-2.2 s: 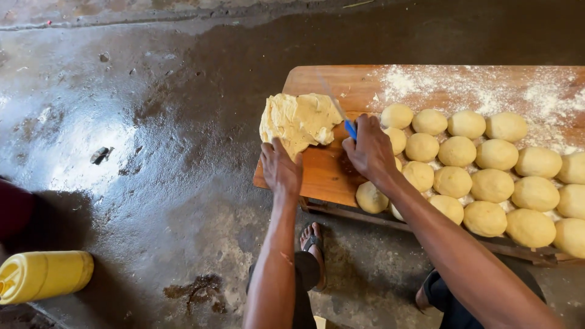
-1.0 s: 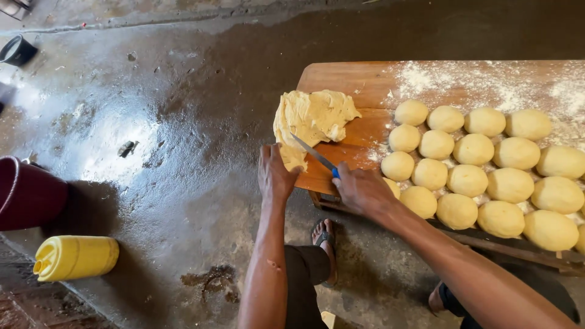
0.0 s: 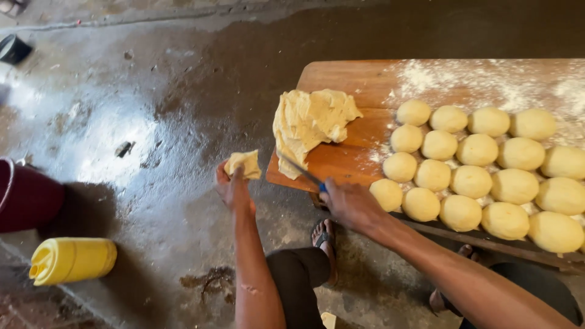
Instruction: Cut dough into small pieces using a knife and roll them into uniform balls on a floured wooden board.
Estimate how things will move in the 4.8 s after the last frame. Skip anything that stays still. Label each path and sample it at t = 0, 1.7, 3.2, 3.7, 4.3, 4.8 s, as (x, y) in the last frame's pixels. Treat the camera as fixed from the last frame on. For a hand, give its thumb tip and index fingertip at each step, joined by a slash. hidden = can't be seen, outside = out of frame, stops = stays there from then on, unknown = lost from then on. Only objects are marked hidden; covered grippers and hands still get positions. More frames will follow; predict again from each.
blue-handled knife: (311, 177) hidden (351, 143) stops
small dough ball: (243, 165) hidden (361, 107) (376, 107) (332, 118) (341, 114)
left hand: (241, 166)/(232, 160) (410, 91)/(412, 106) (359, 111)/(367, 87) (366, 111)/(363, 99) (332, 120)/(339, 94) (344, 118)/(341, 100)
right hand: (322, 199)/(329, 189) (418, 140)/(409, 125) (377, 118)/(372, 111) (375, 115)/(384, 97) (340, 125)/(349, 110) (345, 123)/(349, 109)

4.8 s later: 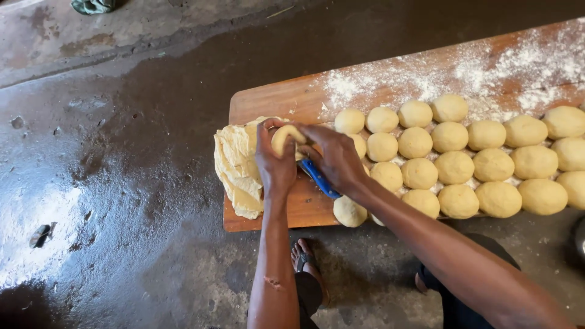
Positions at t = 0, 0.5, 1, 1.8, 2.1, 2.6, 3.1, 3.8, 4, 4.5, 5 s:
small dough ball: (288, 139) (297, 136) (291, 137) (295, 137) (284, 141) (287, 141) (296, 139) (304, 138) (302, 134) (281, 142) (330, 129)
left hand: (292, 140)/(284, 124) (305, 136)/(290, 123) (293, 143)/(285, 120) (300, 135)/(291, 120) (287, 140)/(284, 124) (289, 141)/(283, 124) (299, 140)/(290, 125) (304, 137)/(294, 122) (301, 133)/(291, 114) (257, 134)/(273, 123) (311, 114)/(324, 106)
right hand: (296, 147)/(295, 131) (303, 138)/(304, 118) (295, 143)/(299, 126) (306, 138)/(310, 125) (301, 145)/(304, 135) (303, 138)/(303, 128) (309, 144)/(310, 127) (315, 139)/(317, 123) (306, 139)/(311, 126) (295, 153)/(295, 122) (324, 147)/(336, 111)

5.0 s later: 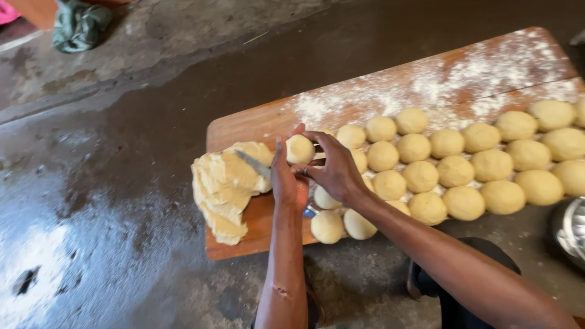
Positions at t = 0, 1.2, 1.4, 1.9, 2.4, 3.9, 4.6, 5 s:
blue-handled knife: (265, 172) (265, 172) (265, 172) (265, 172) (270, 180) (247, 216) (217, 243) (258, 210)
large lump of dough: (227, 186) (227, 186) (227, 186) (227, 186) (227, 186) (231, 183) (211, 196) (211, 196)
small dough ball: (298, 150) hidden hidden hidden (443, 116) stops
small dough ball: hidden hidden hidden hidden hidden hidden (175, 215) (262, 174)
left hand: (281, 137)/(293, 128) (302, 128)/(325, 142) (299, 129)/(322, 142) (310, 133)/(323, 144) (208, 167)/(221, 175) (232, 217)/(201, 204) (180, 213)/(157, 208) (260, 192)/(246, 169)
right hand: (294, 167)/(303, 132) (442, 120)/(452, 110) (445, 122)/(456, 111) (405, 112)/(411, 103) (290, 202)/(288, 185) (270, 233)/(282, 229) (250, 257)/(253, 246) (264, 186)/(261, 164)

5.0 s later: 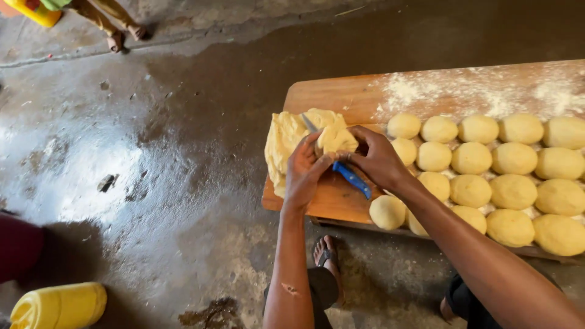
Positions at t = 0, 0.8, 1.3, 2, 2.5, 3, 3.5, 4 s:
small dough ball: (336, 142) (335, 139) (346, 142) (345, 138) (350, 135) (334, 138) (340, 139) (351, 137)
left hand: (332, 157)/(323, 132) (331, 148)/(327, 111) (349, 141)/(347, 125) (350, 141)/(339, 121) (350, 141)/(347, 116) (335, 144)/(331, 123) (343, 138)/(335, 126) (358, 137)/(349, 125)
right hand: (335, 154)/(336, 133) (344, 150)/(350, 127) (355, 150)/(354, 131) (349, 146)/(353, 126) (354, 144)/(360, 127) (350, 153)/(348, 133) (345, 144)/(346, 123) (357, 142)/(362, 125)

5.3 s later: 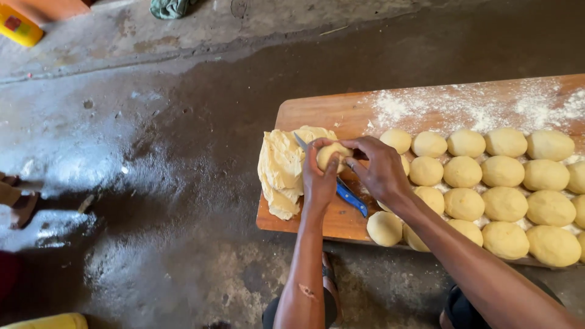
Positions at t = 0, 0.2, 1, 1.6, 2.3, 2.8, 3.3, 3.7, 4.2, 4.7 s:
small dough ball: (334, 156) (331, 155) (290, 154) (301, 149) (333, 150) (331, 152) (318, 157) (330, 154) (407, 146) outside
left hand: (336, 155)/(330, 143) (333, 158)/(333, 142) (292, 153)/(289, 135) (303, 150)/(301, 131) (336, 152)/(323, 134) (333, 154)/(329, 133) (294, 141)/(313, 133) (305, 138)/(327, 132) (376, 135)/(382, 121) (372, 136)/(380, 130)
right hand: (346, 158)/(343, 145) (346, 161)/(349, 151) (322, 182)/(317, 184) (334, 149)/(333, 148) (340, 155)/(343, 138) (339, 160)/(342, 144) (329, 167)/(330, 151) (332, 170)/(339, 133) (394, 156)/(404, 130) outside

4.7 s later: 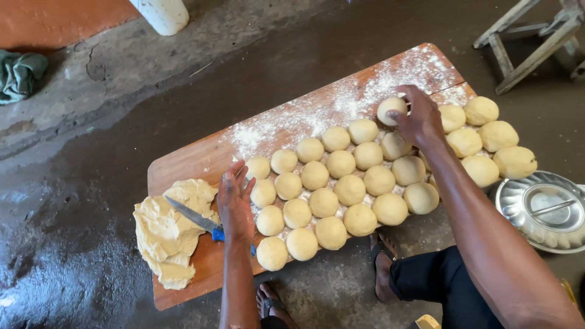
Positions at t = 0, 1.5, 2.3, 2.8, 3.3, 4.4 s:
left hand: (225, 175)/(238, 163) (219, 182)/(222, 177) (252, 181)/(250, 170) (255, 184)/(253, 174) (256, 183)/(247, 171) (258, 186)/(254, 174)
right hand: (390, 112)/(399, 88) (270, 176)/(270, 173) (265, 202)/(264, 189) (270, 203)/(275, 178) (304, 153)/(312, 137) (315, 168)/(318, 143)

